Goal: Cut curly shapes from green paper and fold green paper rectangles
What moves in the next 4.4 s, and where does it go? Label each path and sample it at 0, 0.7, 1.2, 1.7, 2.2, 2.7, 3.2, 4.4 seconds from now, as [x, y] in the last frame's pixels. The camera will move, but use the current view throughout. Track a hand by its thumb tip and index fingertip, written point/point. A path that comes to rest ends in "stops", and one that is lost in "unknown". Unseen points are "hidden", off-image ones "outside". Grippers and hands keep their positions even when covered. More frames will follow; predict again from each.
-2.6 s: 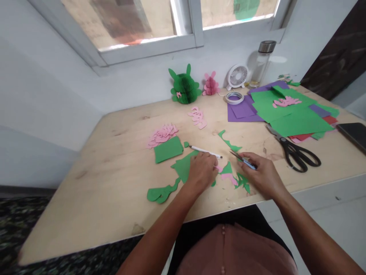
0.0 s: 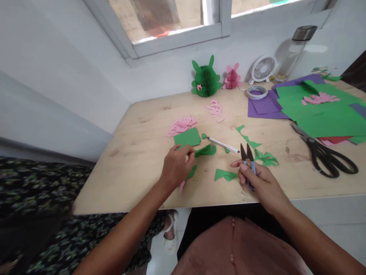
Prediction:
small blue-handled thread snips: [249, 163] [265, 152] [271, 163] [273, 163] [251, 154] [246, 171] [238, 189] [253, 141]
green paper rectangle: [203, 150] [204, 152] [237, 182] [239, 178] [226, 171] [216, 178] [212, 191] [217, 184]
pink curly paper cutout: [182, 186] [182, 186] [182, 186] [178, 172] stops
triangular green paper scrap: [225, 175] [225, 175] [225, 175] [225, 175] [225, 175] [225, 175] [225, 175] [257, 161]
left hand: [192, 154]/[195, 155] [194, 159]/[192, 159] [218, 187]/[221, 186] [182, 188]/[183, 180] [201, 176]/[200, 159] [202, 180]/[203, 180] [201, 200]/[209, 198] [204, 195]/[213, 190]
right hand: [239, 163]/[233, 169] [257, 147]/[249, 148] [252, 165]/[256, 167] [254, 165]/[257, 168] [235, 159]/[237, 160] [233, 177]/[232, 173] [237, 191]/[230, 188] [253, 146]/[254, 137]

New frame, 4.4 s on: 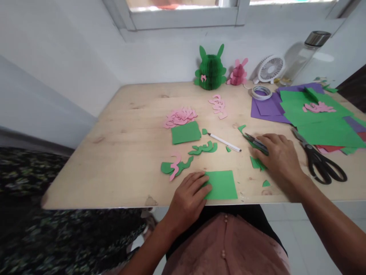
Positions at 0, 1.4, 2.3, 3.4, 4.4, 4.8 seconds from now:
green paper rectangle: [220, 186] [218, 180] [243, 171] [292, 173] [275, 173] [248, 165]
pink curly paper cutout: [174, 167] [174, 167] [189, 169] [219, 168] [199, 180] [199, 180]
lobed green paper piece with drawn curves: [168, 168] [168, 168] [184, 169] [225, 177] [221, 181] [213, 170]
wavy green paper strip: [186, 163] [186, 163] [202, 168] [245, 194] [221, 189] [221, 189]
left hand: [203, 195]/[212, 190] [208, 191]/[214, 188] [223, 208]/[221, 184] [235, 210]/[241, 189] [211, 173]/[214, 174] [203, 171]/[205, 171]
right hand: [254, 148]/[256, 139] [233, 188]/[230, 188] [261, 182]/[259, 184] [304, 185]/[300, 190] [285, 182]/[284, 185] [257, 170]/[256, 176]

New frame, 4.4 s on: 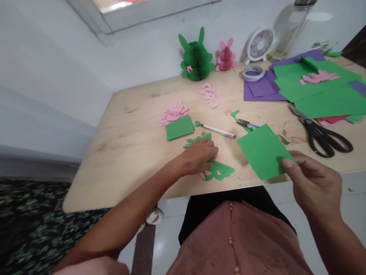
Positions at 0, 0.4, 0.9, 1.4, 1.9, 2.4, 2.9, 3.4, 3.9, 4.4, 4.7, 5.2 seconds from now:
small blue-handled thread snips: [250, 125] [250, 125] [250, 125] [250, 125] [250, 125] [250, 125] [250, 125] [250, 125] [250, 125] [252, 125] [259, 117] [243, 106]
green paper rectangle: [265, 152] [237, 148] [216, 149] stops
pink curly paper cutout: [202, 176] [202, 176] [202, 176] [202, 176] [180, 160] [179, 161] [179, 144] stops
lobed green paper piece with drawn curves: [220, 169] [208, 159] [189, 191] [185, 197] [180, 175] [178, 175] [171, 168] [195, 177] [206, 172] [207, 171] [206, 171] [204, 169]
wavy green paper strip: [218, 176] [218, 176] [213, 175] [202, 170] [184, 160] [178, 159] [177, 150] stops
left hand: [208, 162]/[210, 163] [197, 161]/[199, 161] [180, 194]/[178, 196] [175, 199]/[174, 203] [169, 177]/[170, 181] [167, 175]/[166, 181] [161, 169]/[159, 173] [189, 175]/[186, 179] [199, 168]/[200, 167] [202, 167]/[201, 167] [200, 167]/[199, 168] [199, 166]/[198, 167]
right hand: [280, 161]/[279, 163] [249, 152]/[249, 159] [226, 175]/[221, 167] [207, 172]/[206, 173] [186, 159]/[189, 163] [196, 163]/[182, 154] [206, 155]/[189, 142] [219, 134]/[222, 135] [253, 126]/[255, 128] [255, 128]/[260, 131] [258, 118]/[264, 123] [252, 108]/[247, 111]

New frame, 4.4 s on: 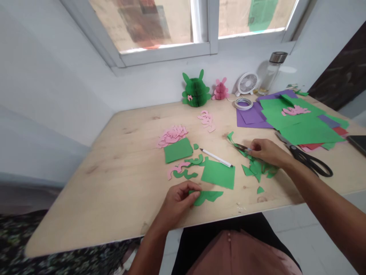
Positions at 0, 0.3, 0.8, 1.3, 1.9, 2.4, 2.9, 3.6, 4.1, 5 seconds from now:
small blue-handled thread snips: [246, 150] [252, 143] [237, 133] [267, 148] [238, 177] [239, 177] [235, 177] [226, 187] stops
lobed green paper piece with drawn curves: [206, 197] [205, 196] [204, 195] [204, 194] [213, 194] [214, 176] [209, 174] [204, 169] [210, 165] [217, 163]
left hand: [202, 193]/[201, 193] [200, 193]/[198, 193] [200, 192]/[197, 193] [200, 191]/[198, 192] [208, 190]/[209, 188] [209, 177]/[207, 168] [209, 178]/[208, 181] [208, 173]/[206, 174] [212, 167]/[208, 171] [217, 166]/[214, 167]
right hand: [248, 152]/[253, 154] [251, 143]/[256, 147] [245, 134]/[241, 136] [276, 150]/[272, 151] [226, 186]/[225, 182] [223, 181]/[228, 186] [228, 178]/[222, 174] [228, 188]/[221, 197] [227, 186]/[220, 198] [229, 184]/[222, 198]

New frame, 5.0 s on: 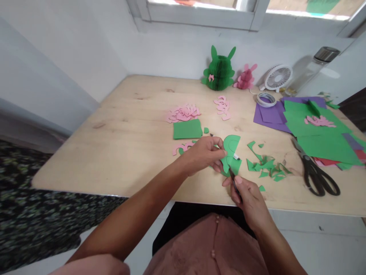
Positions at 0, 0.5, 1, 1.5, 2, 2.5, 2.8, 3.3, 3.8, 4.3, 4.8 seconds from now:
small blue-handled thread snips: [233, 179] [233, 179] [233, 179] [232, 177] [232, 175] [232, 175] [232, 176] [239, 175] [249, 166] [253, 162] [243, 176]
lobed green paper piece with drawn curves: [230, 152] [231, 152] [231, 152] [231, 152] [230, 152] [230, 152] [229, 151] [226, 154] [229, 165] [235, 161] [231, 154]
left hand: [228, 155]/[225, 155] [230, 156]/[225, 155] [229, 156]/[226, 155] [230, 156]/[225, 154] [228, 155]/[225, 155] [228, 155]/[225, 154] [227, 154]/[225, 155] [226, 156]/[222, 158] [228, 170]/[226, 171] [231, 172]/[223, 171] [227, 160]/[218, 160]
right hand: [235, 176]/[223, 187] [235, 176]/[223, 187] [234, 176]/[223, 187] [234, 175]/[223, 186] [234, 175]/[224, 187] [234, 175]/[225, 187] [234, 176]/[223, 186] [241, 173]/[228, 180] [237, 170]/[235, 172] [237, 160]/[243, 171] [246, 173]/[233, 180]

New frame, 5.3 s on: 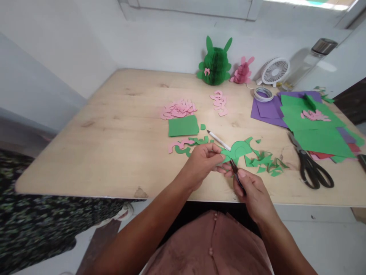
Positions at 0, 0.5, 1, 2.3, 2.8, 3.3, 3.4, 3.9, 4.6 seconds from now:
small blue-handled thread snips: [236, 173] [236, 174] [236, 173] [235, 169] [259, 169] [248, 167] [248, 164] [247, 168] [250, 167]
lobed green paper piece with drawn curves: [236, 152] [238, 153] [238, 153] [238, 155] [239, 150] [234, 161] [232, 159] [229, 158] [232, 156]
left hand: [230, 157]/[222, 157] [232, 157]/[224, 158] [232, 157]/[224, 158] [233, 158]/[225, 157] [234, 157]/[225, 158] [244, 166]/[239, 167] [241, 163]/[237, 165] [237, 162]/[233, 163] [236, 167]/[227, 166]
right hand: [238, 170]/[236, 187] [238, 168]/[232, 183] [237, 168]/[229, 181] [237, 168]/[229, 181] [244, 172]/[239, 170] [234, 170]/[238, 177] [235, 168]/[236, 173] [234, 172]/[234, 177] [238, 170]/[236, 174]

